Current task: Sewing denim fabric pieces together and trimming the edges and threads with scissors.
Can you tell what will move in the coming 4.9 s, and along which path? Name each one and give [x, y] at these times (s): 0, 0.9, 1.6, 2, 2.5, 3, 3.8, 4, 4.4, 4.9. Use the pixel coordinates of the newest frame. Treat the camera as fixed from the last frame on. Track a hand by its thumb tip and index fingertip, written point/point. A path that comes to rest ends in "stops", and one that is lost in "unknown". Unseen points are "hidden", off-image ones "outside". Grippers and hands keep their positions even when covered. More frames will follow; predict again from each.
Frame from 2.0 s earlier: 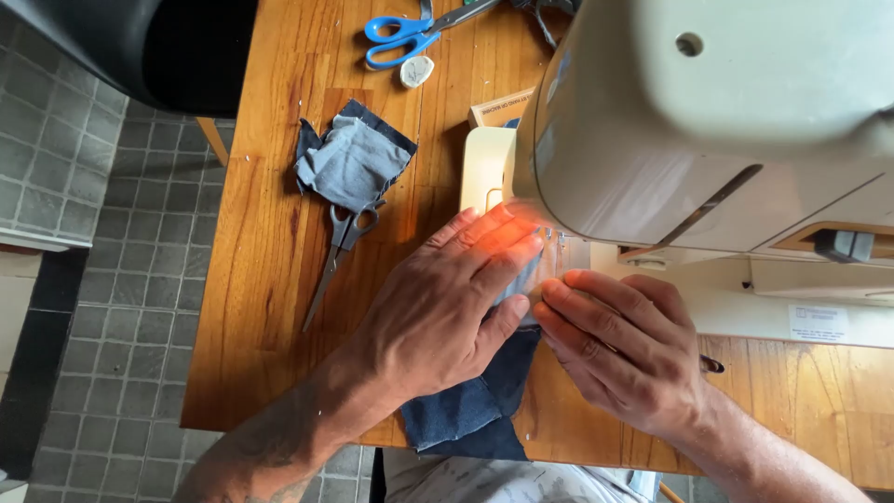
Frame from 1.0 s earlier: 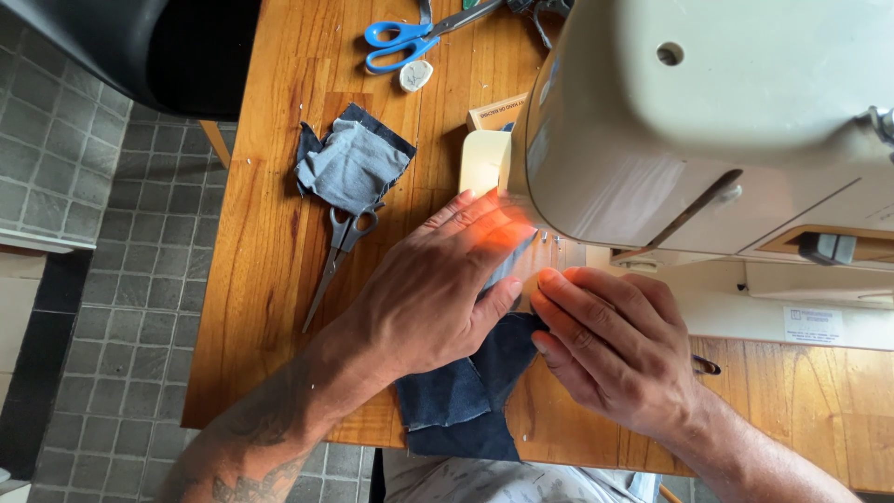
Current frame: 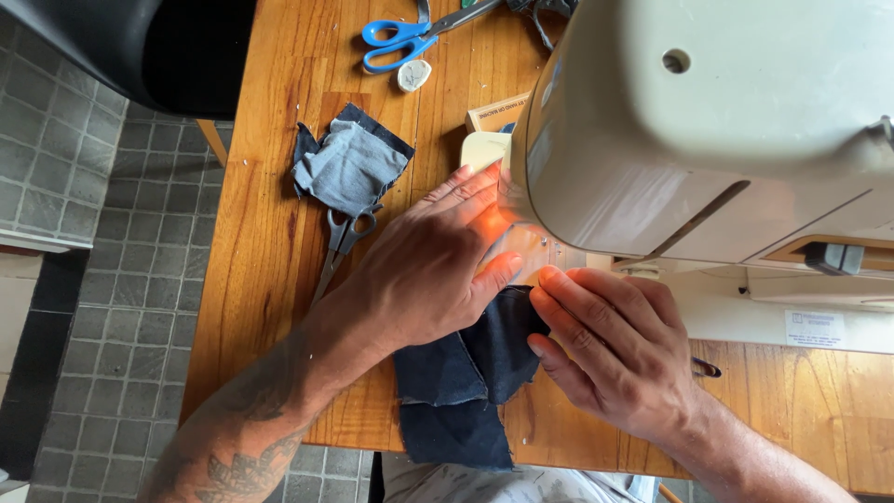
denim patchwork piece: [472, 340] [470, 323] [476, 334] [477, 335] [476, 335] [464, 321] [422, 344] [419, 346] [418, 343] [440, 410]
dark blue thread snips: [703, 367] [703, 367] [703, 367] [703, 367] [703, 367] [658, 366] [476, 319] [471, 313] [470, 314] [630, 390]
left hand: [514, 263]/[506, 222] [465, 188]/[505, 125] outside [505, 70]/[570, 18] [521, 229]/[494, 157] [465, 230]/[423, 249] [414, 315]/[390, 318] [412, 314]/[391, 317] [418, 307]/[389, 316] [434, 415]/[428, 385]
right hand: [535, 338]/[536, 301] [543, 341]/[542, 305] [545, 346]/[544, 312] [543, 349]/[542, 313] [538, 370]/[536, 328] [670, 395]/[674, 357] [485, 336]/[489, 309] [475, 329]/[483, 301] [482, 325]/[485, 304] [631, 403]/[635, 370]

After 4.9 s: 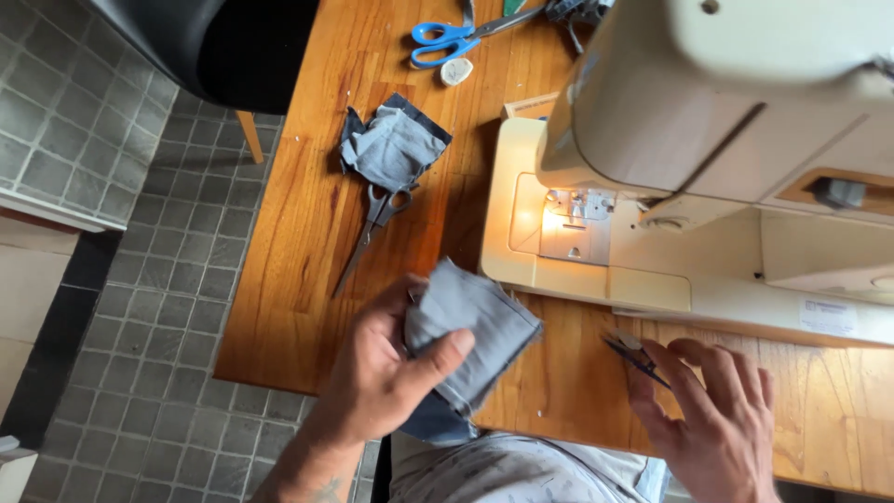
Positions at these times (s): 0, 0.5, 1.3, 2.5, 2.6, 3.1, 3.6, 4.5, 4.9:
denim patchwork piece: [468, 342] [593, 380] [667, 459] [527, 392] [514, 389] [530, 386] [543, 393] [562, 417] [632, 467]
dark blue thread snips: [643, 363] [692, 394] stops
left hand: [464, 343]/[458, 322] [594, 486]/[579, 389] [553, 360]/[554, 340] [448, 302]/[442, 301] [447, 300]/[431, 302] [554, 442]/[538, 336] [539, 480]/[521, 326] [542, 373]/[515, 346] [574, 419]/[557, 408]
right hand: [643, 380]/[649, 346] [573, 437]/[630, 396] [830, 387]/[801, 406] [611, 387]/[613, 386] [595, 388]/[610, 378] [578, 444]/[609, 405] [676, 469]/[667, 436] [656, 436]/[673, 424] [755, 487]/outside

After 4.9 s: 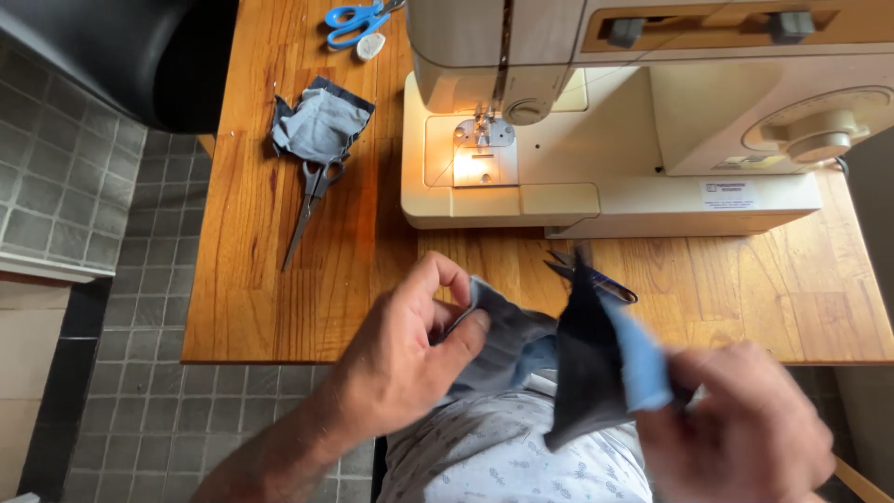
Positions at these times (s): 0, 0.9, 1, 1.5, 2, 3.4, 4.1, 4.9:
denim patchwork piece: [538, 349] [496, 355] [492, 351] [515, 325] [531, 326] [554, 319] [553, 320] [550, 305]
left hand: [485, 321]/[469, 315] [436, 320]/[441, 277] [424, 311]/[430, 266] [436, 311]/[428, 269] [451, 317]/[419, 261] [501, 303]/[493, 302] [494, 305]/[477, 300] [503, 284]/[504, 198]
right hand: [643, 342]/[659, 359] [556, 392]/[533, 300] [549, 335]/[574, 295] [615, 287]/[601, 274] [602, 317]/[594, 281] [619, 308]/[622, 281] [629, 300]/[632, 276] [600, 303]/[603, 315]

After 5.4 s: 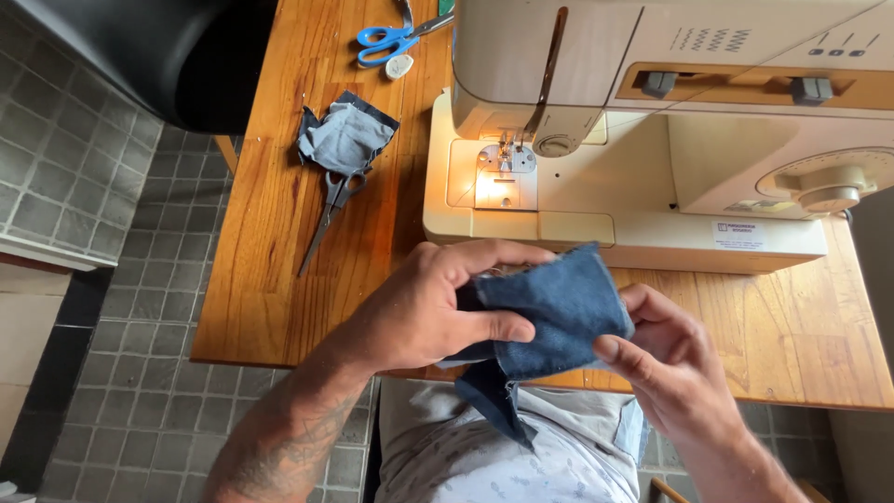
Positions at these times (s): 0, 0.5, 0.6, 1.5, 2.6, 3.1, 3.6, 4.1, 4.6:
denim patchwork piece: [538, 321] [522, 328] [512, 333] [495, 341] [485, 335] [468, 332] [457, 336] [453, 368] [475, 336]
left hand: [533, 336]/[549, 262] [490, 345]/[514, 287] [468, 360]/[504, 298] [538, 282]/[542, 275] [531, 285]/[546, 244] [474, 307]/[456, 293] [454, 400]/[447, 392] [376, 388]/[368, 387] [463, 355]/[440, 287]
right hand: [602, 346]/[608, 330] [595, 347]/[596, 323] [575, 349]/[578, 339] [548, 369]/[553, 366] [540, 345]/[547, 330] [539, 346]/[549, 343] [536, 322]/[546, 317] [530, 317]/[548, 313] [524, 335]/[538, 323]

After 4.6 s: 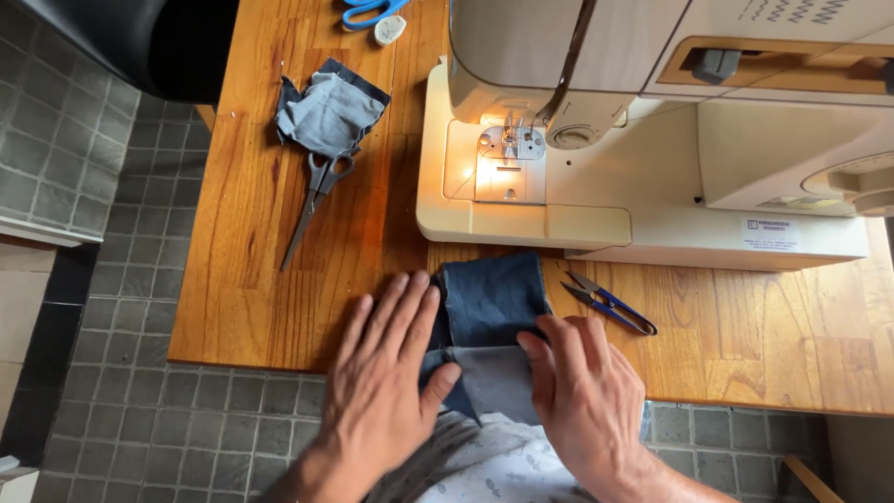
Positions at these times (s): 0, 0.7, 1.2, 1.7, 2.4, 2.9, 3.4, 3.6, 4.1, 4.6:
denim patchwork piece: [472, 340] [481, 336] [492, 332] [506, 369] [519, 378] [524, 366] [523, 365] [540, 359] [589, 346] [602, 359]
left hand: [459, 362]/[433, 285] [460, 342]/[458, 280] [505, 309]/[494, 271] [510, 363]/[475, 351] [535, 370]/[516, 291] [511, 359]/[499, 340] [496, 345]/[492, 325] [503, 333]/[500, 306] [512, 317]/[490, 237] [539, 360]/[551, 278]
right hand: [526, 338]/[541, 325] [519, 370]/[554, 315] [542, 353]/[547, 345] [567, 365]/[578, 369] [567, 370]/[562, 364] [581, 377]/[588, 361] [584, 372]/[588, 349] [607, 360]/[607, 330] [652, 333]/[648, 318] [663, 347]/[673, 342]

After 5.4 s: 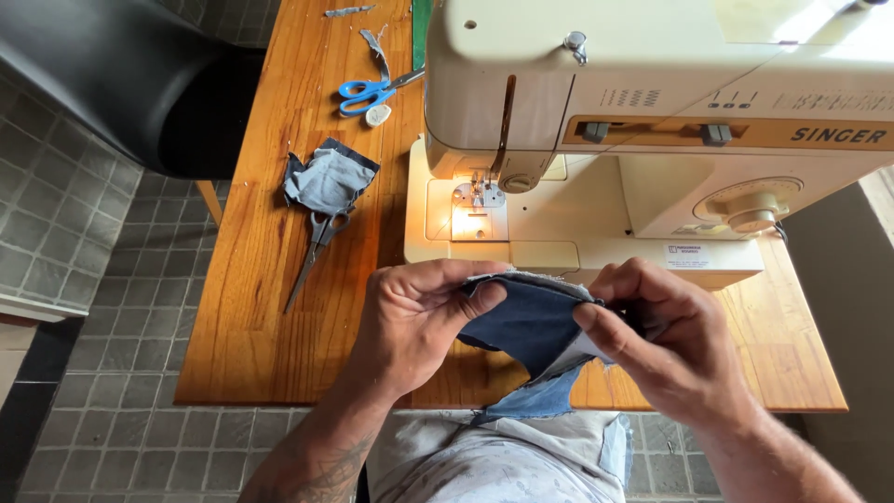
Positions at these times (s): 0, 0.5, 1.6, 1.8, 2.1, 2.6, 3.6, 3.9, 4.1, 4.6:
denim patchwork piece: [534, 333] [499, 335] [425, 310] [423, 306] [422, 292] [411, 277] [405, 287] stops
left hand: [499, 299]/[504, 268] [462, 265]/[472, 278] [467, 258]/[463, 221] [466, 248]/[468, 212] [460, 246]/[469, 214] [464, 244]/[469, 212] [455, 212]/[442, 203] [457, 212]/[445, 196] [459, 214]/[445, 193] [465, 179]/[458, 174]
right hand: [587, 318]/[597, 321] [548, 330]/[549, 331] [466, 307]/[472, 315] [468, 298]/[468, 302] [475, 296]/[471, 292] [603, 208]/[599, 160] [532, 197]/[575, 245] [520, 185]/[540, 173] [506, 191]/[516, 206] [497, 187]/[515, 153]

